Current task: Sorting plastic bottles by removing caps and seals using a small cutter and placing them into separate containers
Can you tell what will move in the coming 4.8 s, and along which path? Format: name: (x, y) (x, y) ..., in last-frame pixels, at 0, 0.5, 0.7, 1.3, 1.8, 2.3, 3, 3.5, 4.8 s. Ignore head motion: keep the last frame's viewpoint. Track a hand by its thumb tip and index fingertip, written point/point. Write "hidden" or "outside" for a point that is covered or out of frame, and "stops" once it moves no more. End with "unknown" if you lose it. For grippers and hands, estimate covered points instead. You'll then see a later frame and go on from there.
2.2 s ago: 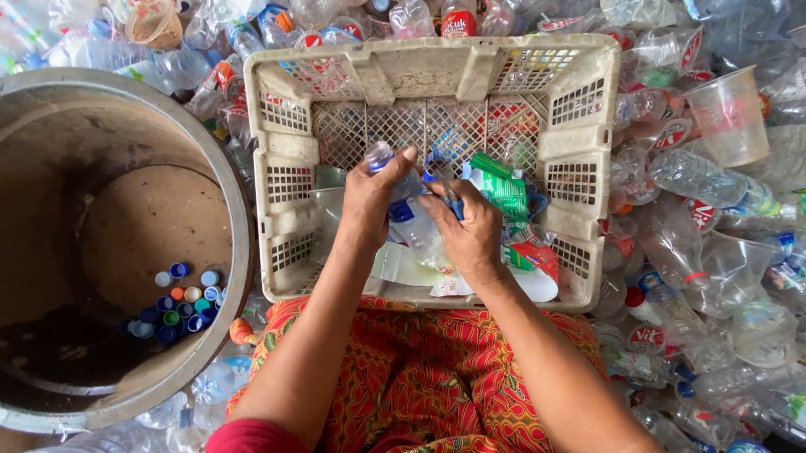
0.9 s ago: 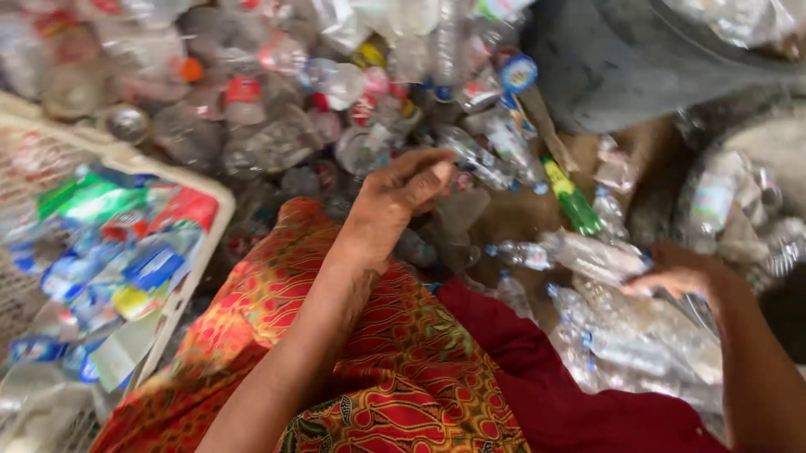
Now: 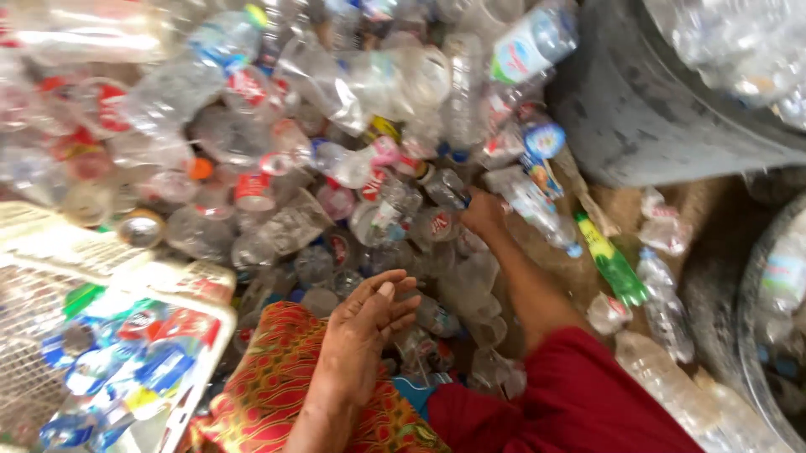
blue utility cutter: (409, 379) (137, 407) outside outside outside outside outside hidden outside
clear bottle with dark blue label: (443, 187) (182, 326) (70, 383) (112, 434) (81, 419) (109, 409) (61, 442) outside (80, 452)
left hand: (383, 290)/(402, 275) (85, 398)/(120, 358) outside outside outside outside outside outside outside
right hand: (455, 214)/(464, 194) (84, 450)/(48, 442) outside outside outside outside outside outside/(113, 441) outside

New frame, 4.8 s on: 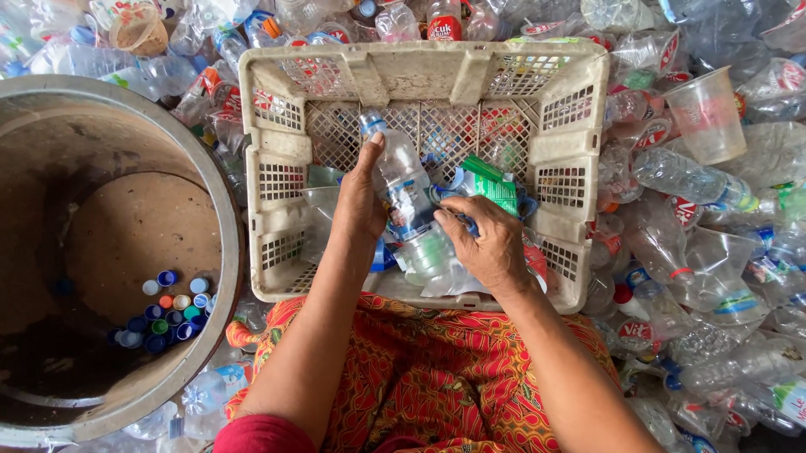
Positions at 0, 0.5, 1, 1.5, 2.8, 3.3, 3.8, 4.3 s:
blue utility cutter: (461, 218) (442, 215) (463, 204) (485, 192) outside outside outside outside
clear bottle with dark blue label: (407, 199) (412, 197) (422, 194) (434, 200) outside hidden hidden hidden
left hand: (392, 117)/(384, 139) (392, 141)/(387, 153) (415, 152)/(399, 156) (417, 150)/(409, 151) outside outside outside outside
right hand: (439, 211)/(442, 205) (440, 201)/(443, 199) (434, 189)/(452, 189) (474, 171)/(482, 188) outside outside outside outside

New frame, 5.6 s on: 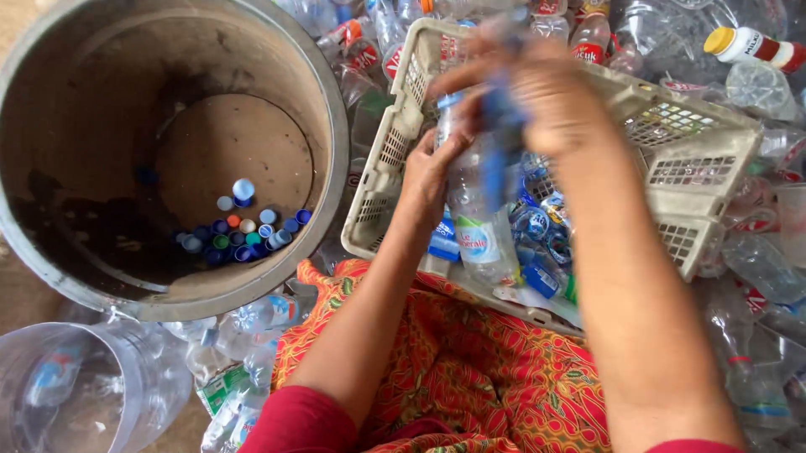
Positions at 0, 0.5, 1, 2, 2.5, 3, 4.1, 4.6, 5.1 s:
blue utility cutter: (499, 132) (503, 216) (532, 250) (663, 223) outside outside hidden outside outside
clear Le Minerale bottle: (474, 201) (465, 174) (457, 169) (526, 149) outside outside hidden hidden hidden
green bottle with yellow label: outside outside outside outside outside outside outside (568, 332) hidden
clear plastic cup: hidden hidden hidden hidden hidden hidden hidden outside (621, 441)
left hand: (463, 138)/(462, 128) (473, 123)/(444, 109) (450, 110)/(429, 101) (558, 93)/(559, 81) outside outside outside (689, 437)/(653, 402) outside
right hand: (482, 51)/(473, 50) (500, 224)/(502, 215) (514, 241)/(521, 234) (642, 201)/(628, 215) outside outside outside outside (597, 449)/outside

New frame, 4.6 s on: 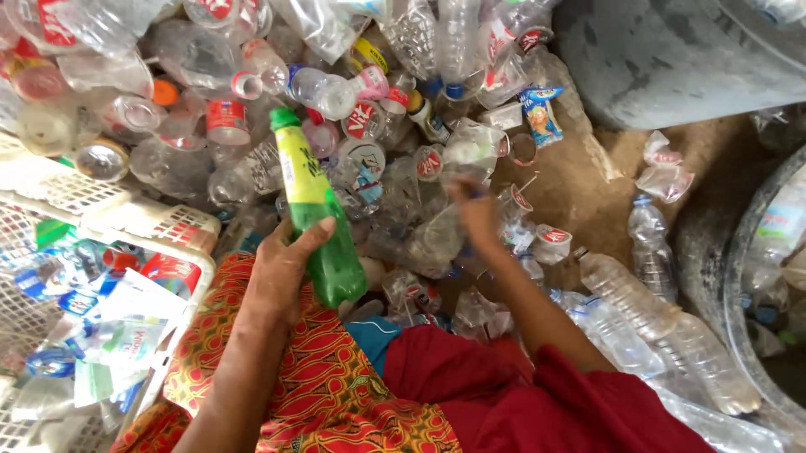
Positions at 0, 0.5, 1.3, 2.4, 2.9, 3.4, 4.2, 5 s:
blue utility cutter: (474, 195) (481, 200) (402, 215) (8, 311) outside outside outside outside
clear plastic cup: (471, 154) (454, 155) (290, 202) outside outside outside outside outside
round 'Thank you' cup seal: hidden hidden (327, 176) (2, 375) (10, 368) (14, 350) (29, 330) outside
left hand: (338, 221)/(325, 219) (253, 92)/(239, 45) (202, 356)/(120, 236) outside outside outside (54, 366)/outside outside
right hand: (446, 185)/(451, 181) (456, 184)/(464, 182) (371, 222)/(365, 211) outside outside outside outside outside

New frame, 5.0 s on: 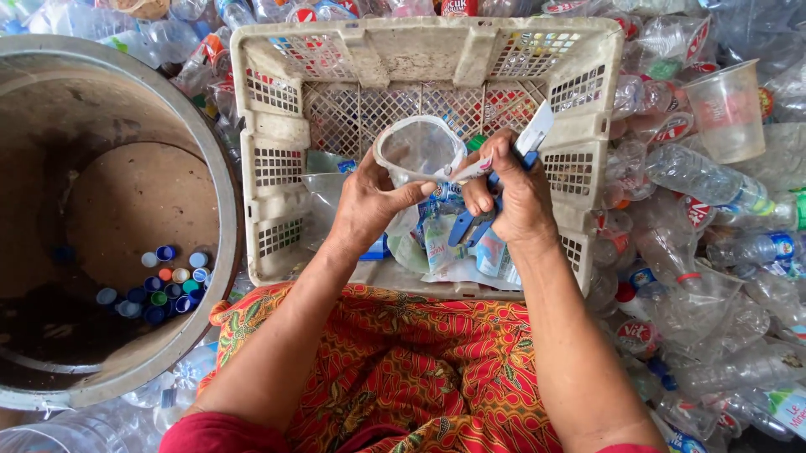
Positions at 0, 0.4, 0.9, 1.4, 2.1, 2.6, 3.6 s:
blue utility cutter: (506, 176) (508, 174) (502, 154) (485, 179) (478, 169) (452, 187) (737, 348)
clear plastic cup: (419, 157) (433, 170) (415, 174) (424, 164) (407, 166) (170, 208) (692, 323)
round 'Thank you' cup seal: (471, 169) (470, 181) hidden hidden (462, 149) stops
left hand: (436, 190)/(399, 136) (449, 213)/(436, 205) (426, 212)/(417, 205) (426, 203)/(429, 192) (417, 193)/(409, 192) (224, 249)/(215, 236) (570, 304)/(633, 284)
right hand: (504, 143)/(493, 161) (495, 149)/(482, 168) (470, 143)/(479, 157) (452, 161)/(457, 178) (435, 167)/(445, 190) (446, 201)/(444, 184) (703, 313)/(703, 298)

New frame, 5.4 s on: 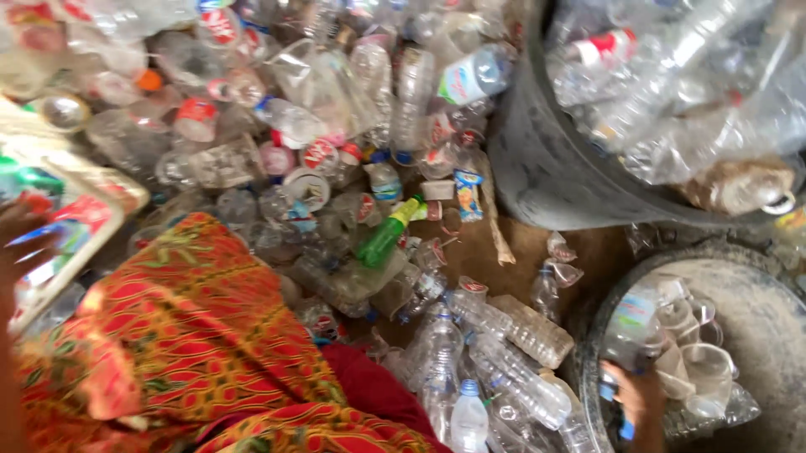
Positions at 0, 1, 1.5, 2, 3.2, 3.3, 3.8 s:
blue utility cutter: (617, 405) (239, 174) outside outside outside outside outside
clear Le Minerale bottle: (384, 180) (126, 142) outside outside outside outside outside
left hand: (22, 213)/(22, 194) outside outside outside outside outside outside
right hand: (611, 364)/(627, 363) (211, 135)/(220, 136) outside outside outside outside outside

